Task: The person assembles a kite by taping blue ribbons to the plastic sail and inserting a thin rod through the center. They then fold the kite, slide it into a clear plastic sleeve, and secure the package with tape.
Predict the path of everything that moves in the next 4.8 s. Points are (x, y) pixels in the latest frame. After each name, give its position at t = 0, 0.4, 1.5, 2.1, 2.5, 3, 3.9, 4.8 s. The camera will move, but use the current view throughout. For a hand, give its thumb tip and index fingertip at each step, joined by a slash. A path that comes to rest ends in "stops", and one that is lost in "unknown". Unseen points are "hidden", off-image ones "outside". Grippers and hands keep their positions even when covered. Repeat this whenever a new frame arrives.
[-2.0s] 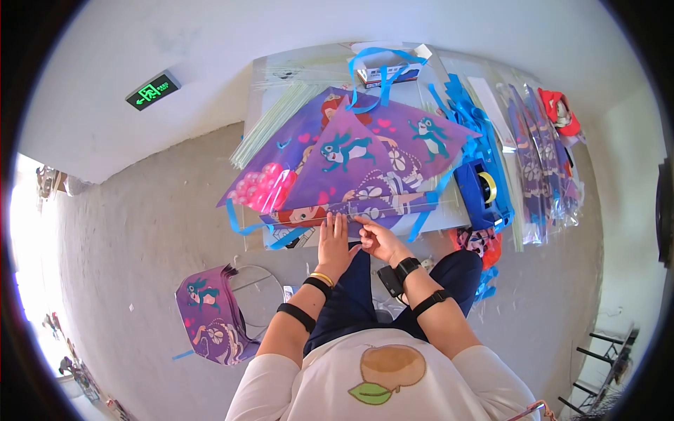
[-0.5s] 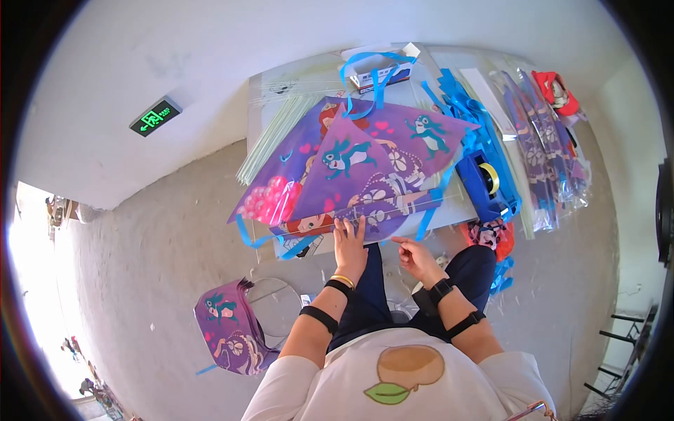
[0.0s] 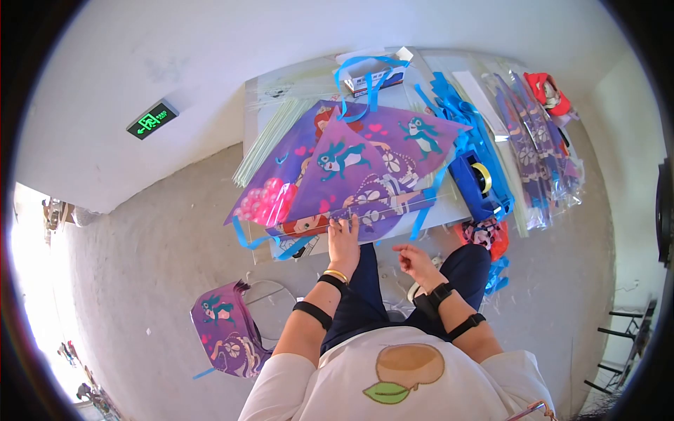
purple princess kite with blue ribbon tails: (350, 187) (351, 186) (334, 188) (340, 185) (337, 191) (335, 192) (339, 203) (335, 204)
left hand: (354, 246)/(353, 215) (359, 246)/(350, 210) (341, 238)/(338, 217) (341, 239)/(338, 217) (338, 242)/(338, 219) (338, 242)/(335, 218) (316, 235)/(312, 216) (297, 223)/(295, 217)
right hand: (402, 252)/(393, 248) (405, 253)/(397, 252) (316, 153)/(306, 151) (318, 152)/(319, 151) (321, 153)/(321, 153) (320, 150)/(320, 150) (364, 203)/(361, 201) (362, 199)/(361, 197)

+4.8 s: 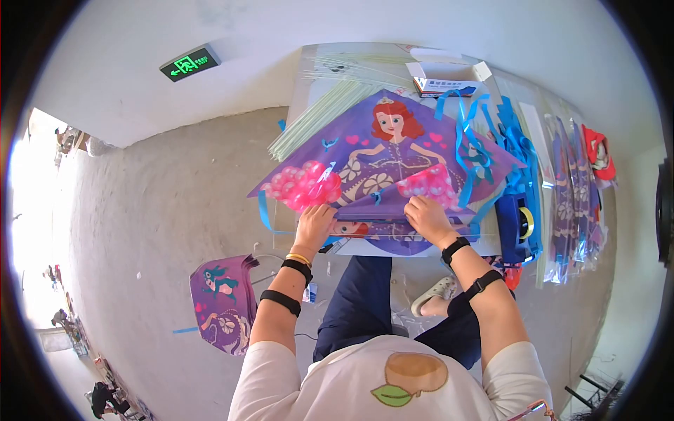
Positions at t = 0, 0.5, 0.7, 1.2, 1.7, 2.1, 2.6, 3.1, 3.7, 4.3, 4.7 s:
purple princess kite with blue ribbon tails: (381, 213) (385, 215) (392, 214) (403, 211) (404, 212) (406, 212) (407, 213) (409, 215) (426, 216) stops
left hand: (334, 221)/(334, 214) (342, 225)/(340, 216) (378, 247)/(377, 220) (385, 244)/(384, 215) unknown
right hand: (411, 215)/(411, 214) (414, 220)/(412, 218) (414, 223)/(412, 219) (458, 200)/(462, 192) (464, 180)/(475, 180) (477, 177)/(483, 168) (510, 157)/(503, 148) (584, 157)/(583, 143) (360, 223)/(370, 185) (591, 149)/(588, 132) (595, 155)/(594, 147)

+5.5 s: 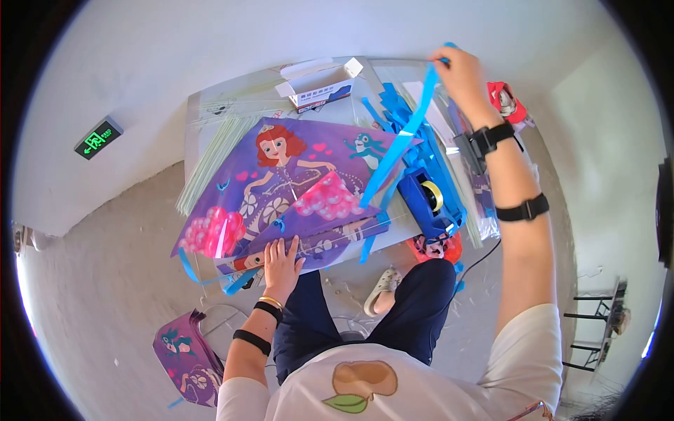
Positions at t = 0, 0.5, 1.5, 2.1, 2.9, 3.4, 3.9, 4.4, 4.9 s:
left hand: (302, 258)/(295, 236) (303, 259)/(294, 236) (300, 262)/(290, 240) (299, 256)/(278, 230) (293, 248)/(273, 228) (292, 249)/(273, 236) stops
right hand: (436, 62)/(430, 60) (226, 136)/(229, 132) (205, 219)/(202, 216) (215, 240)/(211, 235) (228, 242)/(228, 237) (328, 210)/(329, 207) (330, 230)/(330, 221) (324, 218)/(323, 211) (322, 206)/(317, 198)

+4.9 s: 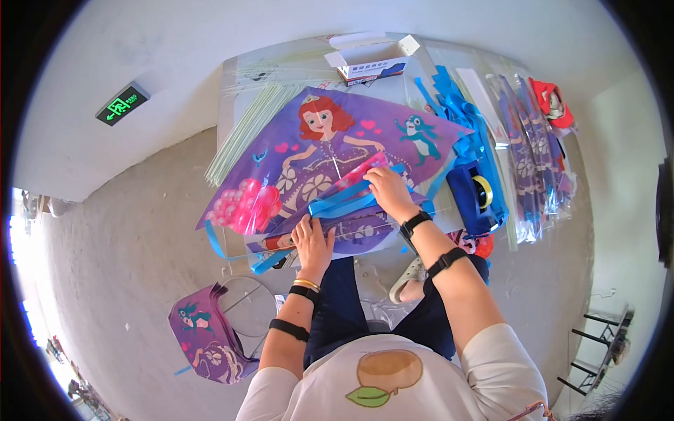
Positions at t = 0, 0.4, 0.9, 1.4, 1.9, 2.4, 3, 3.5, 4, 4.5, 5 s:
left hand: (332, 230)/(315, 217) (332, 229)/(315, 216) (332, 229)/(314, 214) (331, 229)/(313, 214) (330, 229)/(312, 214) (331, 228)/(313, 215) (321, 220)/(310, 204) (326, 215)/(315, 200) (318, 215)/(317, 209) (315, 224)/(320, 216) (308, 230)/(317, 217)
right hand: (369, 189)/(366, 180) (375, 181)/(377, 179) (385, 210)/(387, 201) (384, 210)/(385, 203) (384, 203)/(383, 195) (354, 219)/(347, 196) (354, 218)/(350, 196) stops

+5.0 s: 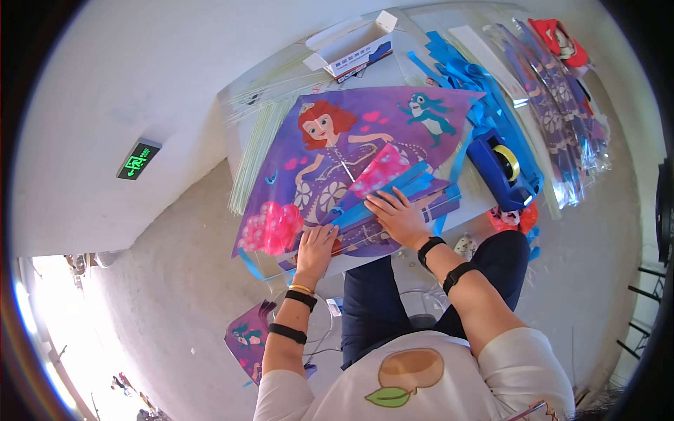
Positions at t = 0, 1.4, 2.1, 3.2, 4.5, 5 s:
purple princess kite with blue ribbon tails: (363, 215) (361, 217) (361, 222) (369, 216) (473, 361) (531, 309)
left hand: (331, 242)/(336, 227) (352, 249)/(331, 226) (351, 249)/(330, 227) (347, 227)/(342, 220) (460, 365)/(439, 357) (511, 253)/(495, 232)
right hand: (380, 220)/(367, 202) (376, 186)/(362, 170) (390, 184)/(389, 184) (400, 207)/(402, 205) (505, 357)/(508, 346) (538, 335)/(533, 331)

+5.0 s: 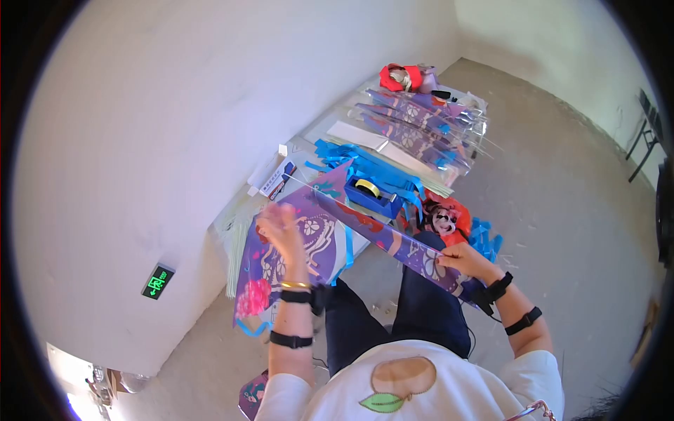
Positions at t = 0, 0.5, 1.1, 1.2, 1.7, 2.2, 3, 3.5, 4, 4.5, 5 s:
purple princess kite with blue ribbon tails: (405, 247) (418, 243) (488, 241) (477, 232) (489, 195) (498, 230) (485, 213) (485, 215) (460, 206) (434, 232) (380, 234)
clear plastic sleeve: (384, 145) (384, 145) (384, 145) (384, 145) (384, 145) (384, 145) (384, 145) (396, 165) (428, 189) (404, 208) (361, 219)
left hand: (307, 209)/(297, 207) (356, 181)/(370, 187) (430, 202)/(428, 187) (429, 200)/(427, 184) (434, 186)/(438, 171) (437, 187)/(437, 172) (442, 186)/(447, 177) (443, 185)/(441, 167) (460, 221)/(462, 204) (427, 211)/(429, 212) (385, 233)/(384, 231)
right hand: (437, 264)/(438, 266) (450, 267)/(449, 272) (505, 258)/(502, 264) (497, 245)/(494, 252) (506, 213)/(503, 220) (521, 245)/(520, 252) (508, 230)/(506, 238) (503, 228)/(502, 234) (477, 225)/(479, 217) (457, 267)/(459, 255) (441, 286)/(440, 288)

